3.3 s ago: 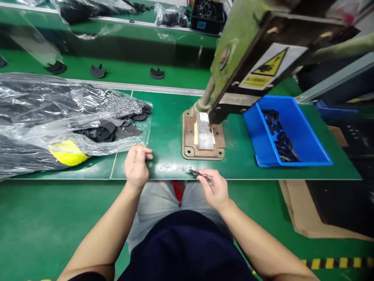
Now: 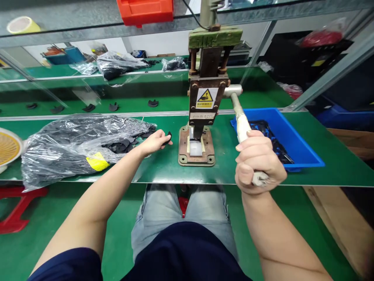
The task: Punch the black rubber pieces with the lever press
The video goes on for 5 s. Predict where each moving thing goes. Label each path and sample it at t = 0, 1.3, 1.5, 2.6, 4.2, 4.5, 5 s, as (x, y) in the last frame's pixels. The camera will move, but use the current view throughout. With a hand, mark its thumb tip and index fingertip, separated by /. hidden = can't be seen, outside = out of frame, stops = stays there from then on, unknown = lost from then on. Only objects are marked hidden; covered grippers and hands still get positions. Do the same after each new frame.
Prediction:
press lever handle: (243, 126) (248, 123) (240, 122) (238, 125) (277, 93) (296, 58) (296, 58)
narrow curved black strip: (196, 139) (196, 139) (196, 139) (196, 139) (193, 139) (188, 144) (191, 162)
flat black crescent piece: (168, 138) (194, 140) (191, 140) (190, 140) (191, 140) (184, 145) (182, 166)
flat black crescent piece: hidden hidden hidden (130, 138) (187, 140) (182, 144) (183, 160)
left hand: (173, 136)/(163, 138) (197, 140)/(191, 136) (192, 139)/(190, 137) (134, 141)/(130, 140) (193, 138)/(186, 140) (188, 141)/(177, 144) (192, 159)/(180, 160)
right hand: (240, 164)/(242, 169) (246, 167)/(242, 168) (241, 164)/(242, 167) (241, 165)/(243, 167) (255, 134)/(260, 124) (224, 136)/(228, 127) (187, 162)/(190, 161)

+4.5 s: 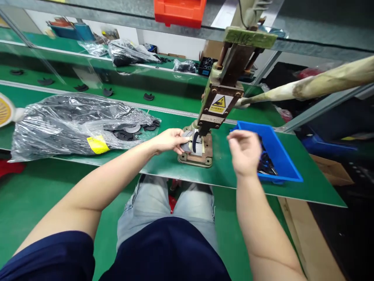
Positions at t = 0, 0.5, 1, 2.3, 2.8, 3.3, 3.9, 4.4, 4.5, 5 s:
press lever handle: (307, 87) (307, 87) (307, 87) (307, 87) (307, 87) (307, 87) (307, 87) (307, 87) (307, 87) (313, 99)
narrow curved black strip: (195, 142) (197, 159) (189, 155) (181, 104) stops
flat black crescent piece: (194, 142) (192, 160) (187, 157) (181, 103) stops
flat black crescent piece: (187, 142) (188, 156) (184, 155) (181, 103) stops
narrow curved black strip: hidden hidden hidden hidden hidden (268, 152) (194, 170) (197, 165) (192, 151) (198, 139)
left hand: (194, 140)/(183, 141) (197, 156)/(185, 156) (190, 149)/(181, 148) (181, 109)/(179, 113) (177, 147)/(174, 146) (166, 144)/(164, 146) (188, 175)/(191, 166) (196, 171)/(194, 165) (193, 156)/(192, 150) (194, 140)/(195, 140)
right hand: (228, 140)/(232, 134) (191, 158)/(193, 158) (192, 159)/(191, 157) (247, 169)/(247, 159) (250, 150)/(257, 150) (265, 148)/(266, 151) (201, 176)/(197, 168) (205, 174)/(200, 163) (225, 162)/(224, 150) outside/(329, 68)

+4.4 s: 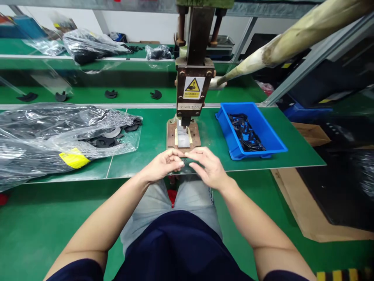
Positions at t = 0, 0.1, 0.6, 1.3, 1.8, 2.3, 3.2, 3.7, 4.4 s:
press lever handle: (275, 52) (275, 52) (284, 57) (229, 114) stops
narrow curved black strip: (183, 157) (177, 143) (183, 129) stops
flat black crescent piece: hidden hidden hidden hidden hidden (134, 122) (163, 122) (179, 122) (181, 131)
left hand: (184, 163)/(182, 157) (179, 148)/(178, 142) (180, 131)/(181, 130) (177, 134)/(179, 131) (117, 133)/(112, 129) (136, 129)/(134, 127) unknown
right hand: (194, 164)/(187, 154) (211, 148)/(207, 136) unknown

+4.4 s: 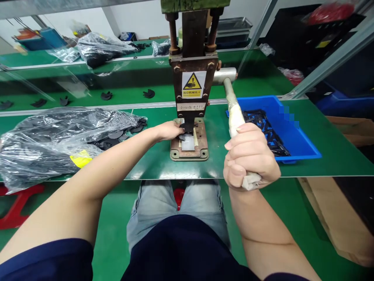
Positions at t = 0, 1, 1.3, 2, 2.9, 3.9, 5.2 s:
flat black crescent piece: hidden hidden hidden hidden (138, 121) (147, 125) (179, 132)
left hand: (190, 133)/(184, 135) (189, 134)/(183, 134) (189, 131)/(182, 135) (183, 120)/(183, 132) (137, 128)/(137, 117) (145, 132)/(145, 126) (184, 130)/(175, 134)

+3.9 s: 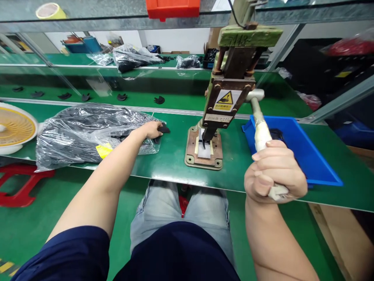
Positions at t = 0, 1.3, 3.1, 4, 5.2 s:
press lever handle: (262, 133) (262, 133) (339, 71) stops
narrow curved black strip: (205, 140) (205, 140) (203, 166) (195, 167) (176, 105)
flat black crescent piece: (204, 142) (204, 142) (197, 167) (191, 170) (176, 104)
flat black crescent piece: (164, 129) (195, 140) (190, 167) (188, 170) (176, 104)
left hand: (162, 135)/(163, 130) (201, 139)/(192, 141) (200, 163)/(185, 165) (193, 163)/(181, 165) (182, 117)/(182, 124)
right hand: (261, 175)/(259, 177) (264, 174)/(258, 177) (193, 166)/(197, 164) (192, 172)/(192, 170) (286, 161)/(288, 156)

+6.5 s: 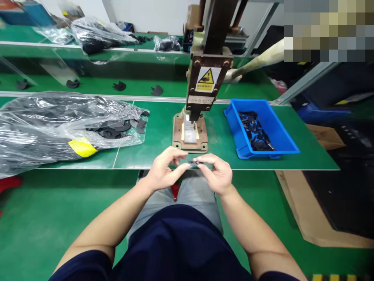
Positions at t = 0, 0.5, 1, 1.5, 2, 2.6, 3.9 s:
press lever handle: (276, 53) (276, 53) (276, 53) (273, 87) (240, 106) (241, 108) (243, 109)
narrow curved black strip: (193, 162) (190, 165) (186, 126) (190, 127) stops
flat black crescent piece: hidden hidden hidden hidden hidden (154, 121) (185, 128)
left hand: (186, 164)/(185, 155) (190, 167)/(186, 168) (185, 126)/(182, 126) (187, 127)/(188, 128) (156, 124)/(154, 123) (153, 125)/(154, 124) (195, 125)/(185, 125)
right hand: (198, 165)/(196, 159) (194, 169)/(189, 164) (350, 57)/(333, 31) (297, 96)/(277, 111) (232, 142)/(236, 149) (234, 143)/(237, 149) (240, 144)/(239, 148)

